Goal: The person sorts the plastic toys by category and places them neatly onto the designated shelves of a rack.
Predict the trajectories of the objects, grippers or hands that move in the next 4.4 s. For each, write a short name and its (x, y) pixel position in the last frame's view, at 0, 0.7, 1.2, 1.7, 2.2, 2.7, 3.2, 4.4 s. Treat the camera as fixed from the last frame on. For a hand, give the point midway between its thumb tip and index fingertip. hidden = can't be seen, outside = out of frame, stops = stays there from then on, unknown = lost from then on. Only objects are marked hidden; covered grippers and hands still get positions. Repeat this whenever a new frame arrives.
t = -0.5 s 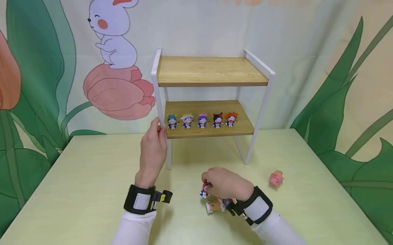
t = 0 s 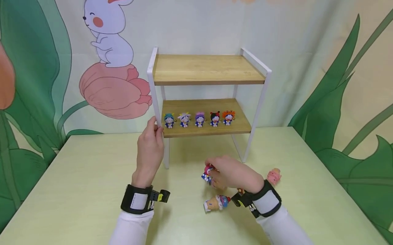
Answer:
small Doraemon figurine with pink hat: (208, 174) (215, 162) (228, 150) (237, 138) (243, 128) (240, 122) (238, 122) hidden
right hand: (202, 167) (206, 157) (218, 148) (227, 134) (232, 126) (230, 123) (231, 121) (232, 118)

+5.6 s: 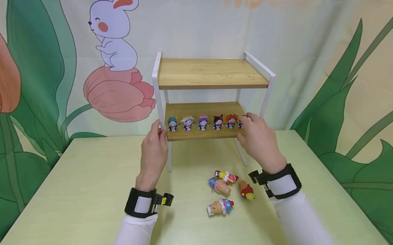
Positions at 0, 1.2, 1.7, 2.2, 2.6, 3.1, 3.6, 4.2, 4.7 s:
blue Stitch ice cream cone toy: (220, 186) (220, 186) (220, 186) (220, 186) (220, 186) (213, 186) stops
right hand: (229, 127) (226, 145) (216, 156) (209, 168) (206, 172) (203, 178) stops

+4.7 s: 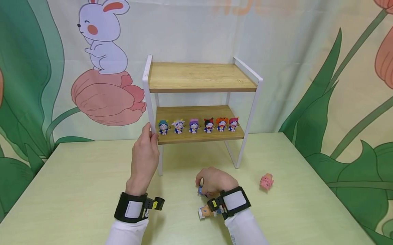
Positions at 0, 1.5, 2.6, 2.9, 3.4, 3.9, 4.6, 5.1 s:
blue Stitch ice cream cone toy: (203, 191) (200, 173) (200, 168) (200, 168) (200, 165) (199, 160) (200, 151) (195, 138)
right hand: (197, 183) (193, 167) (192, 162) (192, 161) (193, 159) (192, 156) (192, 147) (189, 134)

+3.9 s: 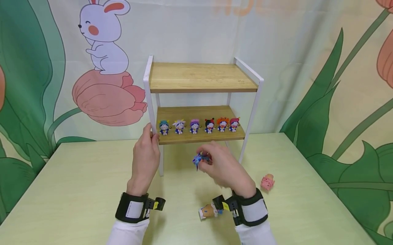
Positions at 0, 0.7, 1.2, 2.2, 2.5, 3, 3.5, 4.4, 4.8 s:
blue Stitch ice cream cone toy: (200, 161) (200, 151) (197, 138) (166, 63) (161, 60) (159, 62) stops
right hand: (193, 156) (193, 147) (190, 134) (163, 64) (160, 61) stops

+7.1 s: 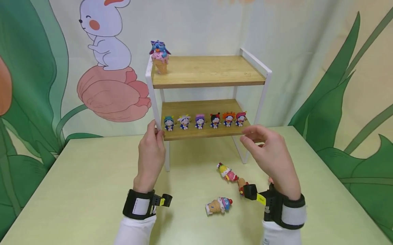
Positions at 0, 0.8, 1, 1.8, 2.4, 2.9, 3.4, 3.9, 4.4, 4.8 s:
pink bear ice cream toy with yellow cone: (228, 173) (228, 173) (228, 173) (228, 173) (224, 172) (222, 172) (221, 170) (222, 167) (223, 170) (223, 170)
right hand: (232, 133) (229, 145) (229, 148) (222, 166) (218, 169) (218, 168) (218, 161) stops

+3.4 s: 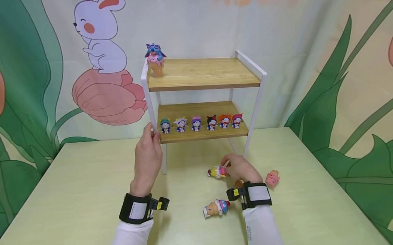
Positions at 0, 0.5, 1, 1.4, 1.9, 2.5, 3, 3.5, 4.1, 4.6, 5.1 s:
pink bear ice cream toy with yellow cone: (218, 172) (219, 169) (220, 172) (220, 172) (218, 171) (218, 174) (217, 172) (210, 169) (206, 149) (195, 115) hidden
right hand: (215, 163) (216, 159) (216, 160) (216, 161) (214, 161) (214, 162) (212, 160) (207, 158) (202, 141) (194, 107) unknown

